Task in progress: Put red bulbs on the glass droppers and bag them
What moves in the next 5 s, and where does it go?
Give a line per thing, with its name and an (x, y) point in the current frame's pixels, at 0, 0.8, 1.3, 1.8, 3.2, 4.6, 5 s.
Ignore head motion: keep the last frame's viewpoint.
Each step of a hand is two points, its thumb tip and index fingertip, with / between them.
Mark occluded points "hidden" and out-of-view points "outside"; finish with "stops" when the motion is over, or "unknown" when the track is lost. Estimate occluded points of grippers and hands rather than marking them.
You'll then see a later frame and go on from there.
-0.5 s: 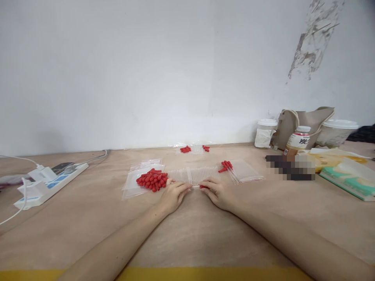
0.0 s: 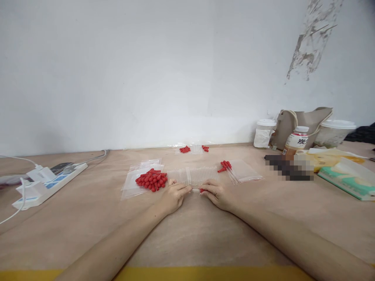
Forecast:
red rubber bulb: (202, 190) (203, 193) (209, 177) (227, 161) hidden hidden hidden
clear glass dropper tube: (193, 190) (194, 193) (199, 183) (234, 171) hidden hidden hidden
red rubber bulb: (221, 170) (221, 170) (221, 170) (221, 170) (207, 183) (204, 187) (205, 190)
clear glass dropper tube: hidden hidden hidden hidden (188, 176) (194, 188) (195, 190)
left hand: (187, 191)/(193, 191) (188, 192)/(195, 195) (194, 194)/(198, 183) (192, 193)/(195, 187) (188, 173)/(184, 174) (188, 190)/(190, 192) (187, 191)/(193, 191)
right hand: (203, 192)/(196, 191) (200, 196)/(198, 196) (204, 180)/(204, 174) (227, 159)/(227, 158) (208, 185)/(208, 184) (205, 191)/(202, 190) (205, 192)/(200, 192)

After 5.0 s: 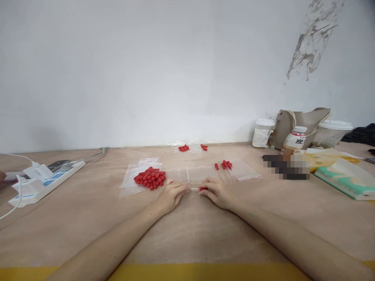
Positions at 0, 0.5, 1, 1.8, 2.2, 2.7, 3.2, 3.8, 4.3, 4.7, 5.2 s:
red rubber bulb: (203, 189) (202, 191) (204, 192) (222, 159) (223, 158) hidden hidden hidden hidden hidden hidden
clear glass dropper tube: (193, 189) (193, 191) (194, 192) (212, 169) (225, 170) hidden hidden hidden hidden hidden hidden
red rubber bulb: hidden hidden hidden hidden hidden hidden hidden hidden hidden (184, 181) (186, 194)
clear glass dropper tube: hidden hidden hidden hidden hidden hidden (214, 173) (208, 177) (203, 178) (205, 179) (202, 185)
left hand: (185, 190)/(191, 190) (187, 192)/(191, 194) (190, 193)/(192, 197) (190, 191)/(191, 184) (189, 193)/(190, 195) (189, 193)/(191, 194) (178, 183)/(176, 185) (163, 171)/(159, 173) (163, 169)/(158, 176) (180, 179)/(176, 181) (193, 196)/(192, 196)
right hand: (203, 191)/(197, 190) (201, 193)/(198, 194) (200, 195)/(199, 196) (221, 155)/(219, 150) (221, 162)/(221, 157) (219, 169)/(219, 170) (218, 172)/(216, 171) (212, 180)/(210, 181) (212, 182)/(205, 181) (214, 182)/(207, 182) (211, 186)/(204, 184)

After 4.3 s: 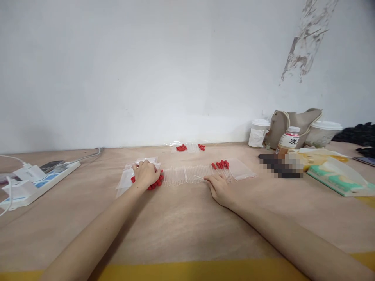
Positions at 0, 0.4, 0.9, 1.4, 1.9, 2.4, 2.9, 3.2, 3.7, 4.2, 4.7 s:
red rubber bulb: hidden (182, 181) (184, 194) (186, 191) (187, 192) (185, 191) (186, 193) (186, 193) (199, 174) (221, 166) hidden
clear glass dropper tube: (201, 178) (202, 178) (200, 185) (197, 189) (197, 190) (195, 190) (196, 192) (196, 193) (208, 181) hidden hidden
left hand: (160, 169)/(155, 176) (178, 179)/(174, 181) (190, 196)/(190, 196) (189, 191)/(190, 192) (191, 192)/(192, 195) (190, 193)/(191, 194) (191, 194)/(192, 195) (192, 194)/(191, 195) (188, 192)/(187, 178) (187, 194)/(189, 192) (188, 194)/(189, 194)
right hand: (209, 182)/(203, 181) (211, 181)/(205, 181) (208, 186)/(201, 184) (203, 189)/(199, 190) (200, 189)/(198, 192) (199, 189)/(199, 197) (200, 191)/(200, 196) (198, 192)/(197, 197) (211, 181)/(211, 185) (219, 168)/(222, 174) (214, 167)/(218, 174)

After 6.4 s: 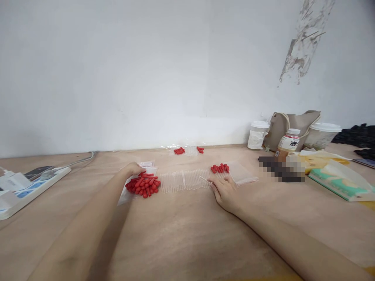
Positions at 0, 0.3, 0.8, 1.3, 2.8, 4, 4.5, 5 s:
red rubber bulb: (142, 173) (152, 162) (176, 197) (183, 195) (184, 203) (215, 168) hidden hidden
clear glass dropper tube: (206, 180) (205, 183) (197, 192) (194, 195) (194, 203) hidden hidden hidden
clear glass dropper tube: hidden hidden hidden hidden hidden hidden (208, 179) (202, 185)
left hand: (147, 168)/(142, 171) (159, 162)/(159, 159) (183, 199)/(182, 195) (185, 197)/(188, 195) (188, 205)/(188, 204) unknown
right hand: (213, 184)/(208, 182) (214, 186)/(208, 185) (204, 193)/(200, 195) (201, 196)/(197, 198) (197, 203)/(196, 205) (210, 174)/(214, 177) (211, 175)/(212, 177) (207, 185)/(208, 187)

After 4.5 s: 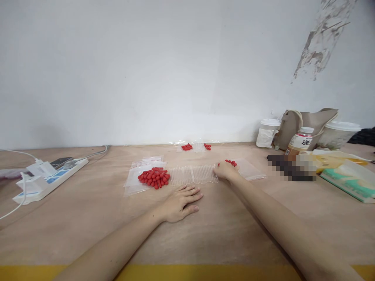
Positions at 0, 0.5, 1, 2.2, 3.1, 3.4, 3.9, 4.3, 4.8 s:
red rubber bulb: hidden hidden (166, 176) (192, 189) (195, 195) (194, 196) (198, 183) (234, 164) (229, 164)
clear glass dropper tube: (215, 174) (209, 179) (211, 183) (204, 188) (203, 194) (204, 195) (209, 186) (239, 174) hidden
right hand: (218, 171)/(219, 172) (214, 179)/(215, 181) (215, 184)/(216, 186) (211, 189)/(208, 190) (212, 192)/(205, 195) (206, 194)/(203, 198) (213, 185)/(212, 187) (233, 166)/(236, 173) (227, 167)/(230, 172)

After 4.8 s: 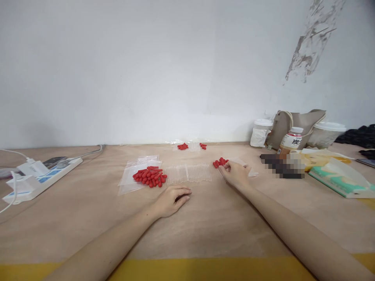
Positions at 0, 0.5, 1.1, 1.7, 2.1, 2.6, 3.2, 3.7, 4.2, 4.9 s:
red rubber bulb: hidden hidden (158, 174) (188, 188) (188, 188) (188, 192) (189, 195) (188, 191) (222, 162) (220, 165)
clear glass dropper tube: hidden (209, 173) (209, 163) (199, 186) (198, 188) (197, 191) (198, 195) (199, 192) hidden hidden
left hand: (189, 196)/(195, 193) (176, 183)/(177, 182) (163, 171)/(161, 172) (189, 190)/(192, 188) (190, 190)/(192, 190) (192, 193)/(191, 196) (192, 197)/(191, 199) (188, 193)/(190, 188) (188, 196)/(179, 202) (188, 196)/(179, 201)
right hand: (222, 166)/(225, 171) (210, 170)/(213, 172) (212, 166)/(213, 170) (206, 187)/(201, 187) (204, 189)/(200, 189) (205, 190)/(200, 192) (201, 193)/(202, 199) (205, 191)/(204, 194) (220, 165)/(224, 173) (219, 166)/(224, 172)

